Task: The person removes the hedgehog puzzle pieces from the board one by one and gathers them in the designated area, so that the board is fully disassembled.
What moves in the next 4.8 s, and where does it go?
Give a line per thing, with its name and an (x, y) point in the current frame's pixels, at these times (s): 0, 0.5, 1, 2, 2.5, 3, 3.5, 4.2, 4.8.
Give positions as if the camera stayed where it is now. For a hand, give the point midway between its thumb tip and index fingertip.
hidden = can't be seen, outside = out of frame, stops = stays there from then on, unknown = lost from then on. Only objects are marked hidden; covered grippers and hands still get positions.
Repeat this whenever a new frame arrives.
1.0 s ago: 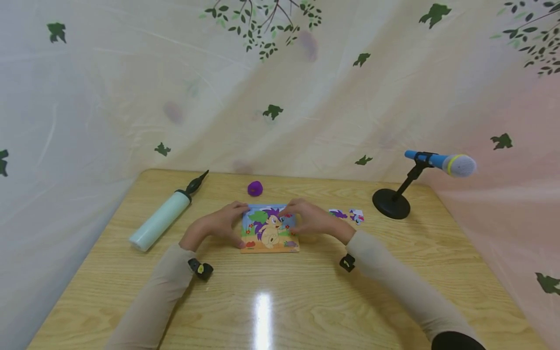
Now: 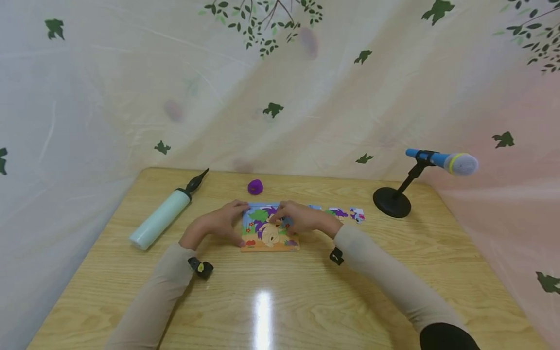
puzzle piece with hedgehog snout and red flower: (285, 225) (285, 224) (286, 225) (285, 224) (286, 225) (286, 224) (288, 223) (327, 220) (355, 225)
right hand: (279, 229) (279, 229) (279, 229) (279, 229) (280, 229) (281, 228) (286, 226) (324, 219) (353, 226)

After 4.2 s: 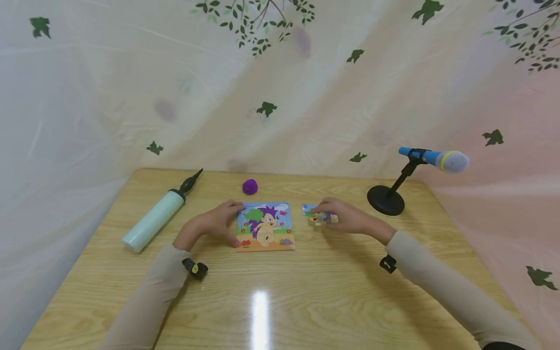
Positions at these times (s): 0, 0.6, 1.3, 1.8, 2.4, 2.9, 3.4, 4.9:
puzzle piece with hedgehog snout and red flower: (321, 219) (350, 224) (355, 230) (356, 230) (356, 230) (357, 230) hidden (356, 232)
right hand: (318, 218) (347, 225) (352, 233) (353, 233) (352, 233) (350, 231) (336, 220) (261, 227)

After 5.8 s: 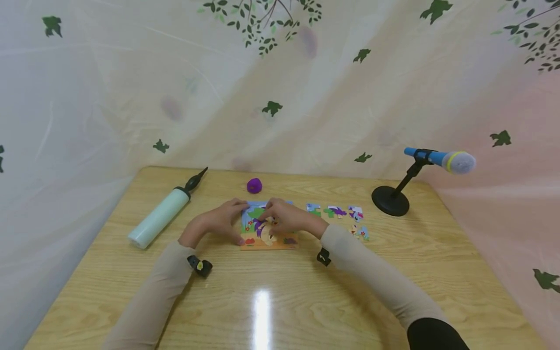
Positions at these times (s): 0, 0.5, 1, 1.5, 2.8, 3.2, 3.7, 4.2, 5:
puzzle piece with hedgehog face and body: (269, 226) (268, 225) (268, 226) (268, 225) (273, 221) (287, 217) (323, 216) (338, 228) (340, 232)
right hand: (264, 227) (264, 227) (263, 228) (265, 227) (271, 220) (286, 216) (320, 215) (336, 225) (338, 231)

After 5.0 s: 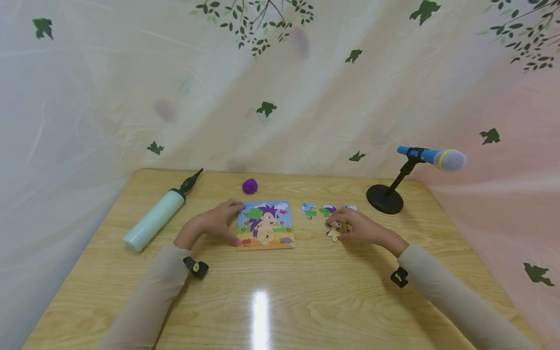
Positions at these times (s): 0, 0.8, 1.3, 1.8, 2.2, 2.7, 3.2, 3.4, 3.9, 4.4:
right hand: (333, 230) (333, 229) (327, 228) (285, 223) (261, 225) (254, 227) stops

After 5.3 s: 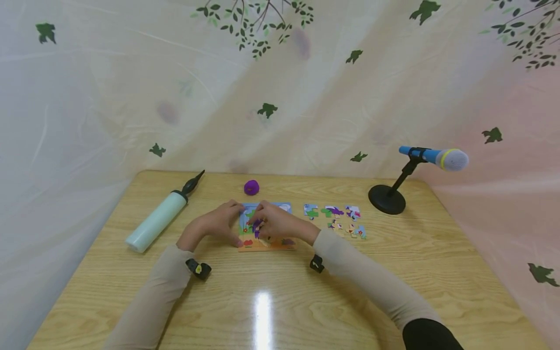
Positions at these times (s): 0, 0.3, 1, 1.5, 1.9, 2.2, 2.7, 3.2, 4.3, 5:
puzzle piece with purple spines and grass: (253, 228) (254, 229) (253, 228) (253, 227) (256, 225) (276, 218) (307, 220) (313, 227) stops
right hand: (255, 231) (255, 231) (254, 231) (254, 228) (256, 224) (273, 220) (304, 222) (313, 229) (315, 231) (310, 230)

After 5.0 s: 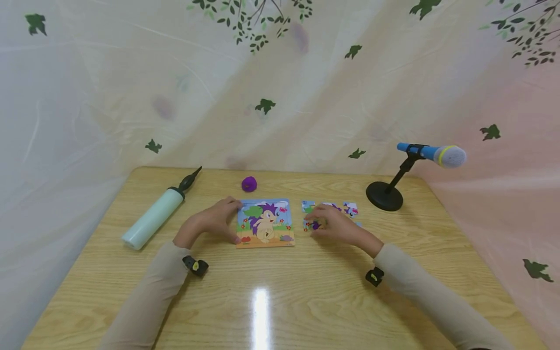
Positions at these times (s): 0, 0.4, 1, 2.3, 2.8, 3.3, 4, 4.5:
right hand: (308, 227) (287, 230) (276, 236) stops

